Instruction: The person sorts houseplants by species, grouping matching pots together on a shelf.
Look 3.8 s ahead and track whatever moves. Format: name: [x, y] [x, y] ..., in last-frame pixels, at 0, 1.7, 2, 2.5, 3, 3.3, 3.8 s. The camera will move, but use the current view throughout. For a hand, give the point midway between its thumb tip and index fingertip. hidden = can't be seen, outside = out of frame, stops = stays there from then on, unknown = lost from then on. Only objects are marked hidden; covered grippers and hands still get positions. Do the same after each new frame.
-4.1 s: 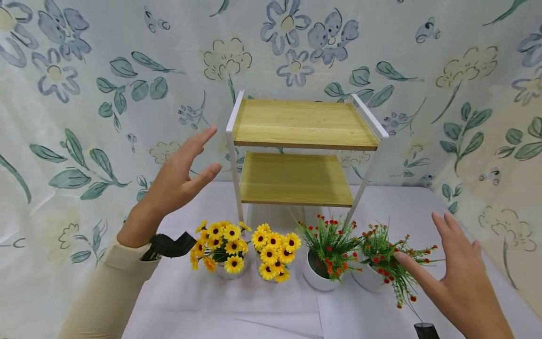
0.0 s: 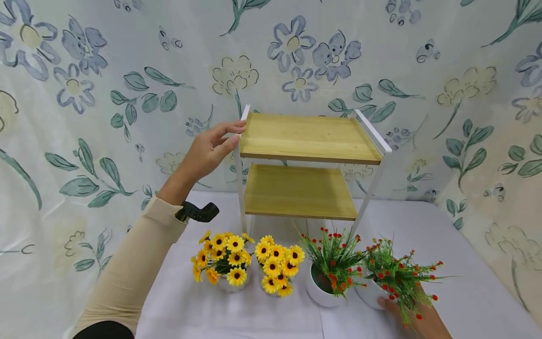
red-flowered plant in white pot: [387, 277] [389, 272] [390, 274] [403, 273] [419, 271] [429, 270] [430, 251]
right hand: [403, 293] [396, 274] [386, 269] unknown

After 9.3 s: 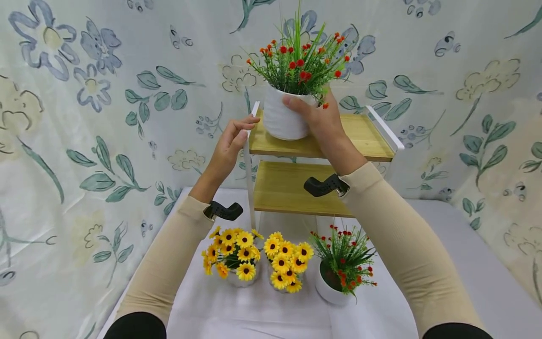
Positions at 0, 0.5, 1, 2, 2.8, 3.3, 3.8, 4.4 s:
red-flowered plant in white pot: [292, 89] [292, 94] [286, 100] [282, 100] [285, 97] stops
right hand: [300, 85] [295, 94] [296, 94] [291, 94] [304, 93] [307, 99] [320, 109] [343, 123]

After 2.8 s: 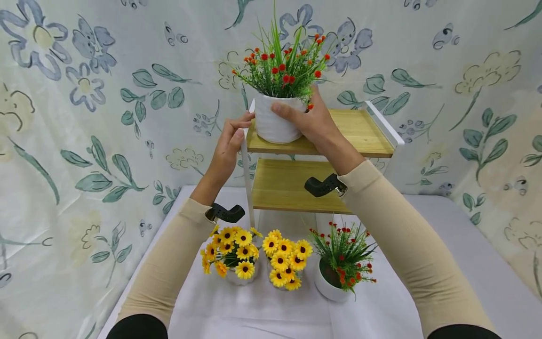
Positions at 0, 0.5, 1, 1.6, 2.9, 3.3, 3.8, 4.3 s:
right hand: [299, 88] [301, 94] [314, 104] [338, 118] [397, 158] [406, 171] [409, 192] [404, 208]

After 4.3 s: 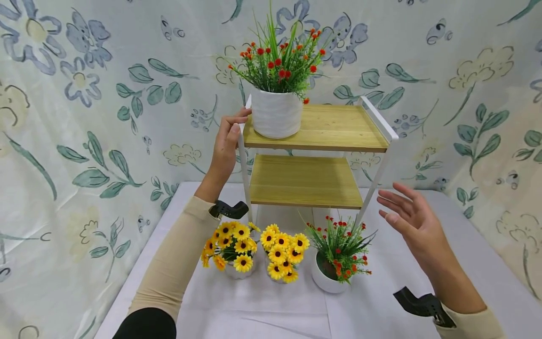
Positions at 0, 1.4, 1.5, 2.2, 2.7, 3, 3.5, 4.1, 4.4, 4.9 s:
right hand: [397, 200] [382, 226] [382, 229] [381, 245] [376, 257] [369, 265] [358, 266] [348, 265] [345, 265] [343, 267]

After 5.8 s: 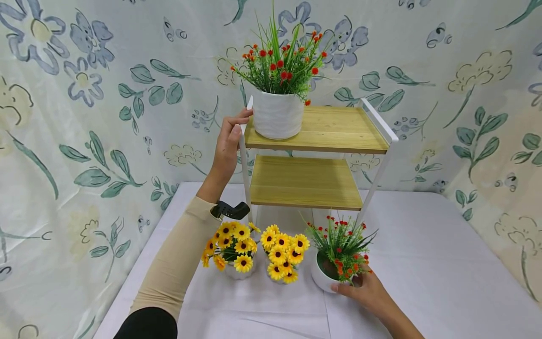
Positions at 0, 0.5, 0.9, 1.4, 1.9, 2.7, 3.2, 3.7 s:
red-flowered plant in white pot with exposed soil: [335, 258] [338, 257] [341, 255] [344, 252] [347, 251] [352, 247] [358, 243] [364, 238]
right hand: [343, 267] [345, 267] [347, 266] [351, 263] [353, 262] [356, 261] [358, 259] [364, 250]

